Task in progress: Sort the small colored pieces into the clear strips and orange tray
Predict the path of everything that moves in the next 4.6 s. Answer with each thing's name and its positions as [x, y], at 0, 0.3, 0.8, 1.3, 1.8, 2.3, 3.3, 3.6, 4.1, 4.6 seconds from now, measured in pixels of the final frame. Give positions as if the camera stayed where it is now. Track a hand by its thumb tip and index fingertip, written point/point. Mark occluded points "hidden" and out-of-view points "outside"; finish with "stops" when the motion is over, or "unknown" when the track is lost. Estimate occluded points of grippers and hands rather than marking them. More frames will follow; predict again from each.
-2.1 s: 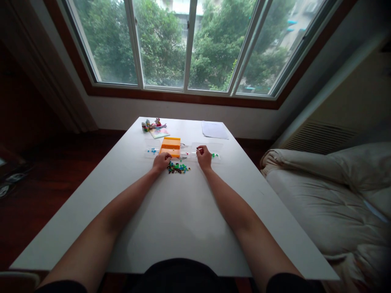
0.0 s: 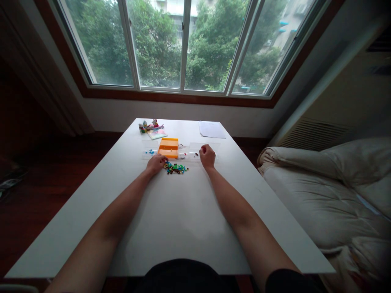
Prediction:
small blue piece: hidden [165, 161] [162, 156] [151, 151] [152, 152] hidden hidden hidden hidden hidden
small red piece: hidden hidden hidden hidden hidden hidden hidden [188, 168] [187, 167] [185, 156]
left hand: [164, 162]/[168, 161] [165, 163]/[168, 162] [162, 157]/[164, 156] [151, 151]/[151, 150] [150, 151]/[149, 147] [151, 153]/[153, 150] [167, 161]/[170, 161] stops
right hand: [203, 150]/[201, 149] [208, 149]/[206, 149] [193, 155]/[191, 154] [186, 159]/[184, 160] [177, 166]/[174, 167] [179, 164]/[175, 164] [188, 160]/[185, 161] [189, 167]/[190, 168] [189, 167]/[189, 166] [184, 157]/[185, 156]

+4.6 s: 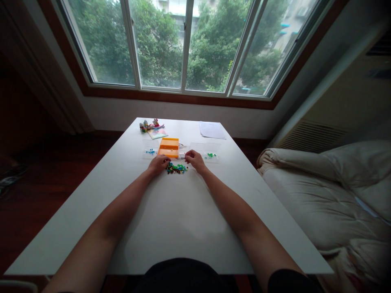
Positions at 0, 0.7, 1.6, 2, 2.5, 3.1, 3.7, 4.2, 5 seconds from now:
small orange piece: hidden [174, 160] [170, 151] hidden hidden hidden hidden hidden hidden
small blue piece: hidden hidden hidden hidden hidden hidden hidden [166, 163] [155, 152]
left hand: [169, 161]/[171, 162] [162, 158]/[164, 158] [162, 158]/[163, 159] [162, 159]/[165, 159] [166, 161]/[169, 160] [168, 163]/[171, 162] [167, 163]/[167, 162] [167, 163]/[167, 162] [156, 152]/[156, 153]
right hand: [185, 157]/[186, 156] [176, 161]/[173, 161] [171, 153]/[171, 154] [171, 151]/[170, 151] [179, 157]/[178, 157] [187, 162]/[186, 162] [187, 162]/[186, 163] [189, 166]/[186, 166] [190, 161]/[188, 163]

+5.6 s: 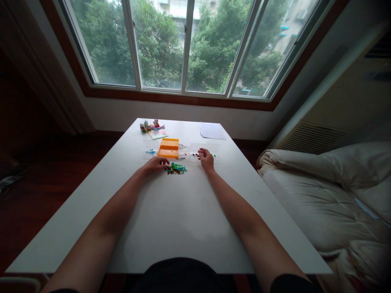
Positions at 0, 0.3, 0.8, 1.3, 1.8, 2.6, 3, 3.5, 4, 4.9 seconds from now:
small blue piece: hidden [168, 167] [160, 153] [153, 151] hidden hidden hidden hidden hidden hidden
small blue piece: hidden hidden hidden hidden hidden [164, 158] [154, 150] [153, 151] hidden hidden
small black piece: hidden hidden hidden hidden hidden hidden hidden [187, 166] [187, 167] [197, 155]
left hand: [169, 166]/[169, 165] [169, 168]/[170, 167] [161, 156]/[162, 153] [152, 151]/[151, 147] [165, 159]/[168, 159] [164, 159]/[166, 158] [154, 153]/[156, 151] [150, 151]/[150, 146] [156, 153]/[158, 151] [159, 155]/[162, 154]
right hand: [200, 153]/[199, 150] [198, 154]/[196, 153] [191, 162]/[188, 162] [188, 167]/[185, 166] [187, 166]/[186, 166] [189, 165]/[187, 165] [188, 170]/[188, 169] [192, 168]/[189, 168] [189, 171]/[188, 170] [199, 155]/[199, 155]

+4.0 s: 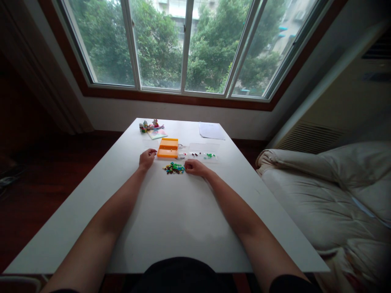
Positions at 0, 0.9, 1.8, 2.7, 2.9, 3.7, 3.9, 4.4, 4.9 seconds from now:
small black piece: [186, 167] [196, 155] [200, 154] hidden hidden [202, 153] stops
left hand: [155, 154]/[157, 152] [158, 156]/[160, 154] [185, 174]/[190, 170] [190, 172]/[189, 175] [189, 171]/[188, 173] [170, 151]/[173, 150] [176, 158]/[177, 158] [186, 171]/[186, 166] [181, 169]/[182, 164]
right hand: [188, 171]/[187, 170] [198, 156]/[198, 155] [202, 154]/[200, 153] [199, 155]/[197, 154] [199, 155]/[197, 155] [190, 163]/[187, 163] [185, 166]/[183, 165] [191, 160]/[188, 160] [188, 163]/[185, 160]

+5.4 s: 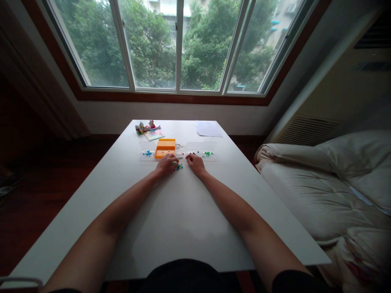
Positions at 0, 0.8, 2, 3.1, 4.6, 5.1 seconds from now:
left hand: [178, 163]/[179, 163] [180, 159]/[181, 159] [182, 168]/[184, 169] [179, 169]/[182, 169] [175, 170]/[176, 169] [176, 171]/[176, 169]
right hand: [188, 159]/[186, 159] [189, 159]/[187, 159] [188, 159]/[186, 159] [188, 160]/[186, 159] [180, 169]/[178, 168] [180, 167]/[179, 167]

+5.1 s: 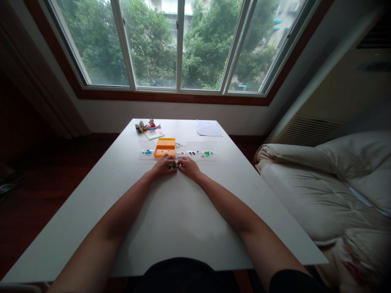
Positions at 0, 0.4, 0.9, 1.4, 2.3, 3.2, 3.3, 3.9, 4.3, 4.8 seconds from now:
small orange piece: hidden hidden [184, 163] [185, 165] [183, 164] [180, 164] [180, 164] [167, 149] hidden hidden
left hand: [175, 170]/[176, 168] [176, 170]/[175, 169] [177, 171]/[175, 169] [176, 168]/[176, 168] [140, 152]/[141, 150] [149, 153]/[151, 151] [150, 153]/[152, 152] [151, 154]/[153, 152] [150, 153]/[152, 151] [155, 157]/[156, 151]
right hand: [179, 167]/[178, 166] [179, 167]/[177, 166] [186, 164]/[184, 165] [188, 167]/[185, 166] [185, 166]/[184, 166] [182, 165]/[181, 166] [182, 165]/[181, 165] [169, 151]/[167, 150] [174, 152]/[170, 153] [177, 164]/[176, 162]

